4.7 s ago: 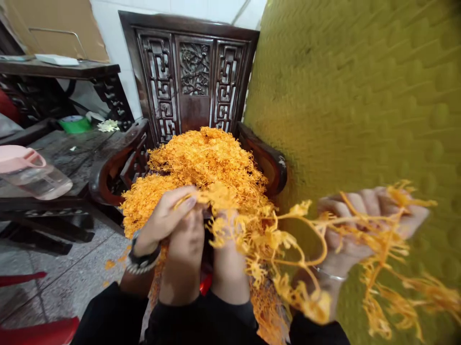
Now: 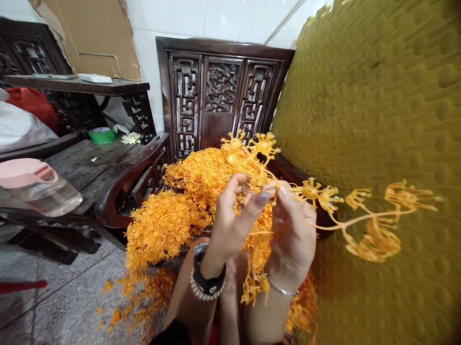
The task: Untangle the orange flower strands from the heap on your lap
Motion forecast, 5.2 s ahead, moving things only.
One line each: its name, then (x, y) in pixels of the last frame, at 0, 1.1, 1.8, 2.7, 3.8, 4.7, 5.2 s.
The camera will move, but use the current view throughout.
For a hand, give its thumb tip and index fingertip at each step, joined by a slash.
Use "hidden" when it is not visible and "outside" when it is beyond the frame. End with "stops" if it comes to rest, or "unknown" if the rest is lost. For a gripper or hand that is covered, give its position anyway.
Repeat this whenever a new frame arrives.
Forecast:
orange plastic flower sprig: (299, 201) (294, 197) (294, 203) (294, 195) (277, 227) (285, 258) (269, 239)
handful of orange florets: hidden hidden hidden hidden (241, 210) (217, 190) hidden
left hand: (265, 188)/(256, 185) (254, 198)/(253, 209) (230, 174)/(232, 184) (271, 202)/(264, 213) (243, 193)/(250, 210) (225, 185)/(228, 218) (250, 195)/(260, 214)

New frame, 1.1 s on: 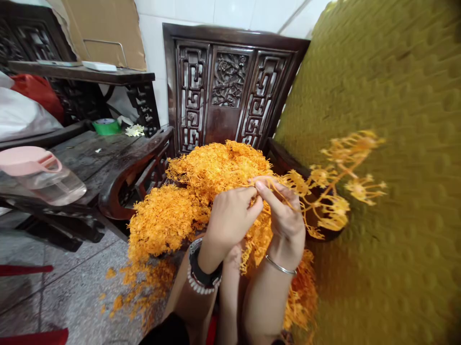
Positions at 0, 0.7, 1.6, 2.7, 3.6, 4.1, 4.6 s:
orange plastic flower sprig: (306, 196) (307, 204) (308, 195) (288, 228) (295, 260) (280, 241) (281, 243)
handful of orange florets: hidden hidden hidden (250, 208) (226, 187) hidden hidden
left hand: (263, 197)/(260, 207) (239, 170)/(240, 181) (282, 201)/(274, 213) (253, 191)/(259, 209) (235, 181)/(237, 216) (262, 193)/(271, 213) (260, 191)/(271, 230)

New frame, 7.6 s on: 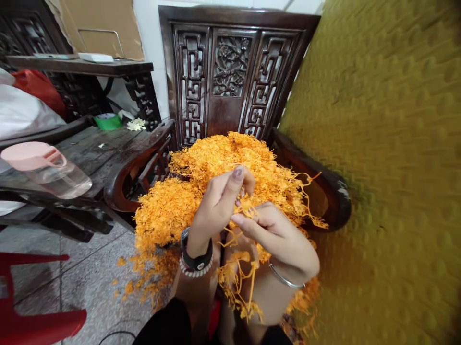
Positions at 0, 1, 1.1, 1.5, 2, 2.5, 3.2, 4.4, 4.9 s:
orange plastic flower sprig: (246, 249) (266, 271) (262, 254) (283, 227) (290, 259) (292, 217) (324, 256) (265, 215) (286, 229)
handful of orange florets: hidden (214, 183) (214, 180) (210, 177) (295, 219) (264, 192) (215, 182) (250, 199) hidden
left hand: (246, 170)/(252, 197) (208, 156)/(213, 180) (203, 154)/(209, 178) (216, 155)/(215, 166) (331, 236)/(290, 230) (299, 187)/(280, 204) (222, 155)/(218, 186) (279, 202)/(281, 208) unknown
right hand: (232, 221)/(244, 253) (318, 202)/(302, 235) (307, 179)/(298, 218) (326, 175)/(299, 196) (436, 231)/(379, 246) (302, 194)/(296, 191) (346, 181)/(319, 215) (300, 166)/(261, 171) (314, 190)/(288, 180)

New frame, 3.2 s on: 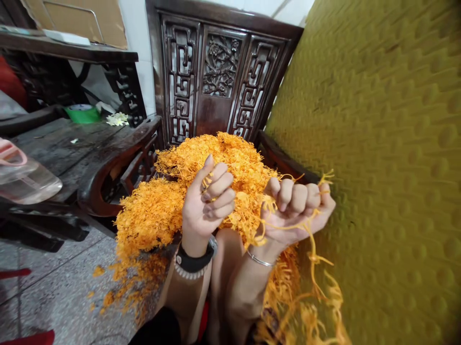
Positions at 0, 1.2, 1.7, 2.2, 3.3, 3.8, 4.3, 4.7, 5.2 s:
orange plastic flower sprig: (311, 254) (257, 216) (277, 230) (270, 231) (251, 239) (320, 208) (355, 239) (295, 194) (294, 191)
handful of orange florets: (207, 184) (243, 201) hidden hidden (243, 206) (251, 216) (228, 187) (250, 194) (238, 184)
left hand: (216, 156)/(210, 188) (271, 204)/(272, 209) unknown
right hand: (331, 183)/(306, 215) (290, 168)/(253, 172) (302, 192)/(279, 182) (262, 208)/(251, 220) (275, 231)/(260, 242) (305, 246)/(300, 268) (331, 195)/(326, 218) (288, 177)/(286, 192) (279, 183)/(280, 180)

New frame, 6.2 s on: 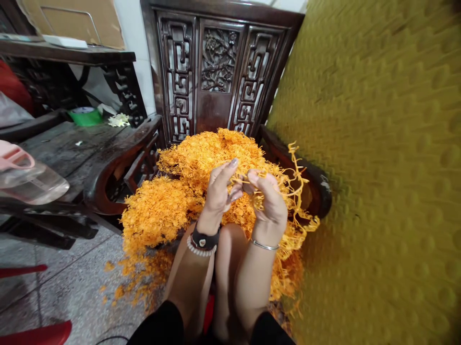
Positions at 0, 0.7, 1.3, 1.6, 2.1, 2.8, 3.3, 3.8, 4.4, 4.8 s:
orange plastic flower sprig: (281, 187) (294, 187) (282, 178) (295, 180) (297, 186) (322, 178) (284, 178) (274, 196) (263, 170) (304, 178)
handful of orange florets: (234, 182) (240, 178) (238, 184) (238, 184) (263, 183) (213, 177) (233, 183) (239, 178) (224, 182) (149, 173)
left hand: (235, 159)/(232, 174) (240, 159)/(248, 170) (234, 160)/(239, 187) (236, 161)/(249, 170) (278, 185)/(276, 179) (217, 155)/(223, 180) (249, 172)/(246, 188) (247, 173)/(254, 164) (230, 158)/(233, 175) (128, 154)/(151, 166)
right hand: (254, 174)/(257, 185) (267, 166)/(270, 163) (289, 162)/(285, 182) (307, 161)/(298, 180) (286, 162)/(275, 174) (316, 167)/(309, 196) (243, 200)/(262, 221) (244, 185)/(253, 195) (237, 182)/(252, 202) (314, 180)/(295, 210)

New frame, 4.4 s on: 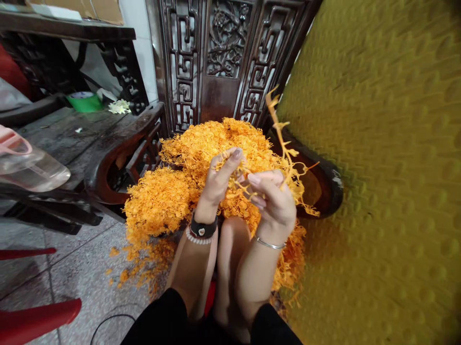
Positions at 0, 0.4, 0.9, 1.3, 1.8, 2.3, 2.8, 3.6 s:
orange plastic flower sprig: (277, 163) (327, 173) (316, 148) (308, 166) hidden hidden hidden hidden
orange plastic flower sprig: hidden hidden hidden hidden (265, 186) (322, 188) (317, 169) (309, 173)
handful of orange florets: (232, 174) (151, 163) (148, 192) hidden hidden hidden hidden hidden
left hand: (240, 149)/(241, 168) (128, 142)/(154, 156) (157, 185)/(154, 174) (167, 191)/(150, 170) (291, 230)/(303, 179) (290, 170)/(281, 169) (275, 192)/(275, 183) (264, 155)/(251, 174)
right hand: (247, 175)/(262, 197) (341, 176)/(313, 208) (321, 157)/(305, 187) (272, 146)/(270, 182) (232, 175)/(216, 179) (235, 198)/(236, 172) (276, 161)/(276, 161) (275, 160)/(263, 154)

